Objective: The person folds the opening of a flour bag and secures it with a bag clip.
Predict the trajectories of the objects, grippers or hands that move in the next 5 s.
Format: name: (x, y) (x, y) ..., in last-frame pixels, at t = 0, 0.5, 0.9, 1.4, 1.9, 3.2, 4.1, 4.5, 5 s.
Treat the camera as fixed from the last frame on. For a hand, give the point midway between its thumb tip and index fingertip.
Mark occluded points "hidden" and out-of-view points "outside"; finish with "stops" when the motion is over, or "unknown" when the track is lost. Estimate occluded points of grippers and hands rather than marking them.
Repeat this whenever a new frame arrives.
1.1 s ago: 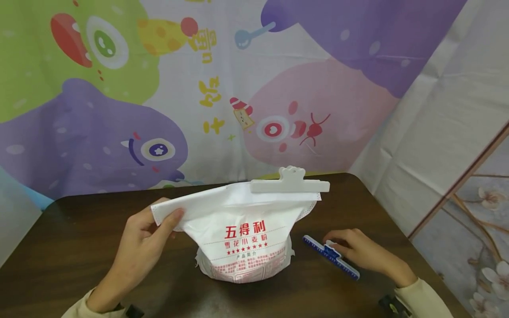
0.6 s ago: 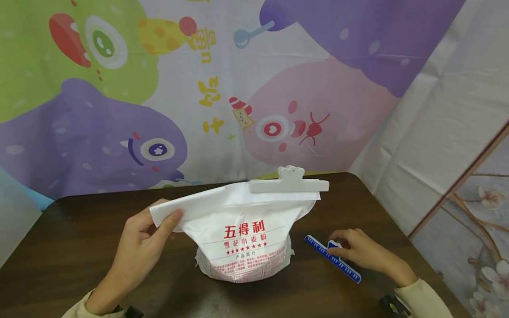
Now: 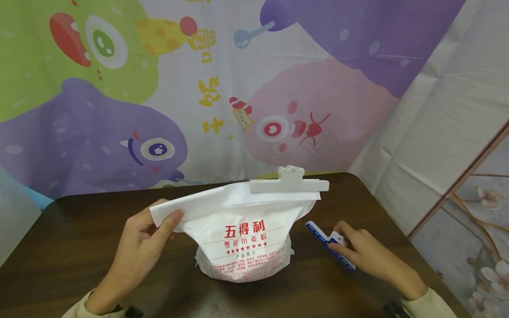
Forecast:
blue and white bag clip: (331, 245) (324, 250) (315, 252) (306, 243) (280, 238) (179, 178) (174, 196) (179, 196) (189, 197)
right hand: (324, 239) (323, 248) (318, 251) (312, 242) (292, 233) (205, 181) (193, 190) (197, 191) (207, 191)

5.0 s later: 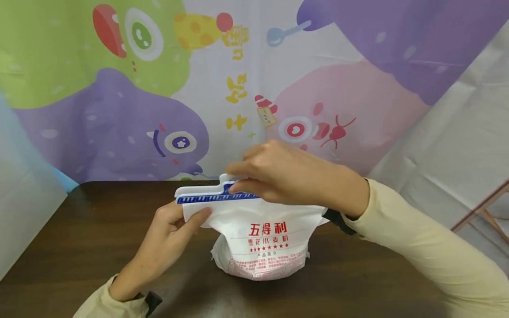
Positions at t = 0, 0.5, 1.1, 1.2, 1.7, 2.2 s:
right hand: (236, 188) (238, 190) (237, 194) (237, 194) (240, 194) (229, 179)

